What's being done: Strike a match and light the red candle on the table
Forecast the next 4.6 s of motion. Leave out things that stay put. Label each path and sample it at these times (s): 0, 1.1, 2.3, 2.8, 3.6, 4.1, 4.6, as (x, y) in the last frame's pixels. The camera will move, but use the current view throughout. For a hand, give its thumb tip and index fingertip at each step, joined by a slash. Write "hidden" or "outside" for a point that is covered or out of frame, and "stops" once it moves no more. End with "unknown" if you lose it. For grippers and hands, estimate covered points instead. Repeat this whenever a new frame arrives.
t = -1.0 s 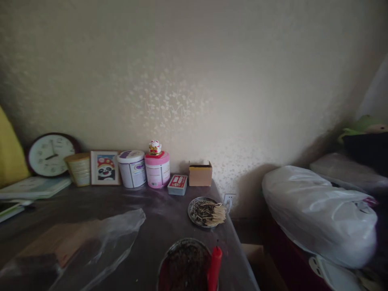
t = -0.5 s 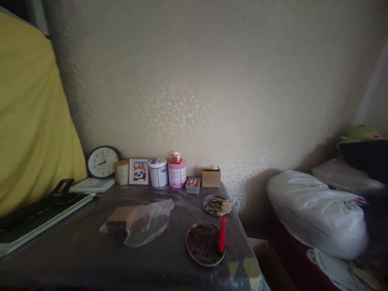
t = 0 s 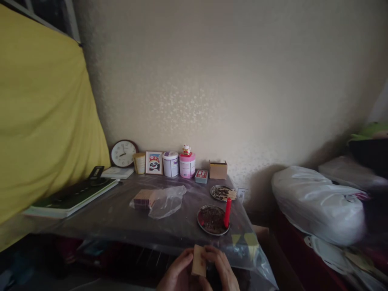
small brown matchbox: (199, 261) (200, 259) (203, 258) (202, 259) (206, 275) (200, 278) (198, 285)
left hand: (193, 254)/(197, 252) (194, 254)/(200, 248) (198, 258)/(206, 247) (196, 256)/(204, 245) (199, 266)/(210, 258) (196, 265)/(207, 271) (198, 273)/(208, 268)
right hand: (202, 277)/(203, 258) (204, 273)/(202, 255) (205, 271)/(205, 248) (204, 273)/(205, 245) (215, 257)/(214, 261) (212, 271)/(207, 275) (211, 279)/outside

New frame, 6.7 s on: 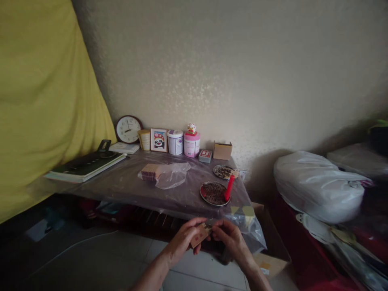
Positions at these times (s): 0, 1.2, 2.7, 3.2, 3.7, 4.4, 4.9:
small brown matchbox: (200, 235) (198, 232) (199, 225) (203, 222) (205, 224) (207, 227) (203, 223)
wooden matchstick: (210, 228) (214, 219) hidden hidden hidden hidden (216, 221)
left hand: (199, 226)/(206, 220) (198, 224)/(203, 217) (198, 218)/(201, 209) (203, 227)/(204, 208) (203, 234)/(206, 212) (208, 239)/(208, 221) (204, 227)/(204, 216)
right hand: (214, 226)/(214, 229) (222, 219)/(221, 219) (201, 235)/(205, 215) (207, 233)/(209, 213) (210, 232)/(211, 215) (213, 233)/(212, 217) (226, 226)/(223, 217)

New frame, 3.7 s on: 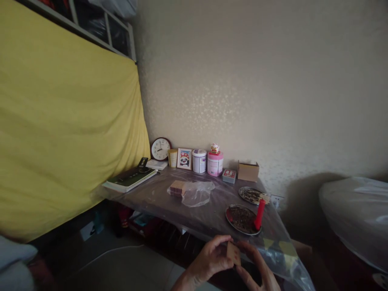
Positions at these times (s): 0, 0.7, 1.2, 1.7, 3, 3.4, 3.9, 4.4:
left hand: (233, 264)/(233, 239) (238, 271)/(236, 250) (232, 256)/(232, 243) (232, 254)/(232, 242) (232, 253)/(231, 242) (231, 252)/(232, 245) (230, 250)/(230, 245) (230, 248)/(232, 245)
right hand: (240, 265)/(239, 244) (244, 266)/(241, 248) (259, 261)/(254, 249) (253, 261)/(249, 249) (249, 264)/(245, 254) stops

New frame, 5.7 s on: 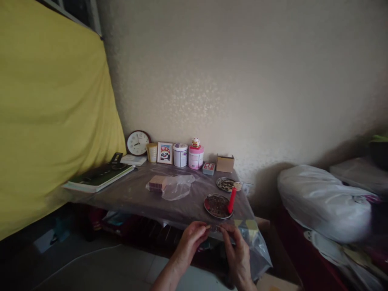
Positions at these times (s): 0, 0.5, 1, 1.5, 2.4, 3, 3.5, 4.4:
wooden matchstick: (215, 228) (216, 228) (215, 228) (214, 227) (214, 227) (222, 222) (216, 225) (221, 222)

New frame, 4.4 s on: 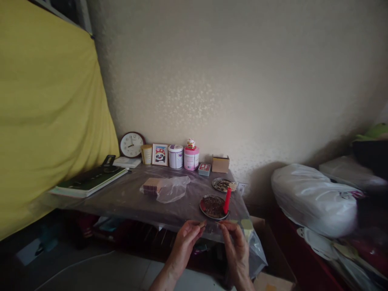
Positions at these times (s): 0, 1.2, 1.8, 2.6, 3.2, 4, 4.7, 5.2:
small brown matchbox: (201, 226) (198, 222) (191, 219) stops
wooden matchstick: (216, 223) (221, 220) (228, 219) (233, 213) (238, 198) (236, 189) stops
left hand: (198, 226)/(201, 224) (194, 222)/(198, 220) (186, 218)/(189, 216) (187, 218)/(189, 217) stops
right hand: (223, 228)/(222, 228) (227, 225)/(226, 224) (235, 223)/(233, 221) (242, 216)/(239, 220) (246, 199)/(244, 202) (243, 190)/(242, 193) (240, 189)/(239, 192) (240, 189)/(239, 193)

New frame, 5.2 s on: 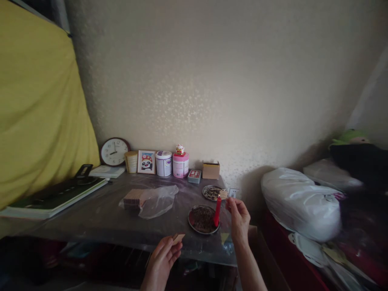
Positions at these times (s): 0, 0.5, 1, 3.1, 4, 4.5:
small brown matchbox: (178, 239) (178, 239) (178, 240) (175, 236) (181, 242) (192, 261)
left hand: (173, 239)/(174, 238) (173, 238)/(174, 238) (173, 239)/(174, 239) (170, 235)/(171, 236) (176, 239)/(180, 240) (194, 267)/(195, 256)
right hand: (230, 199)/(229, 203) (231, 199)/(231, 202) (234, 200)/(235, 202) (219, 195)/(220, 192) (235, 225)/(233, 226) (196, 270)/(197, 259)

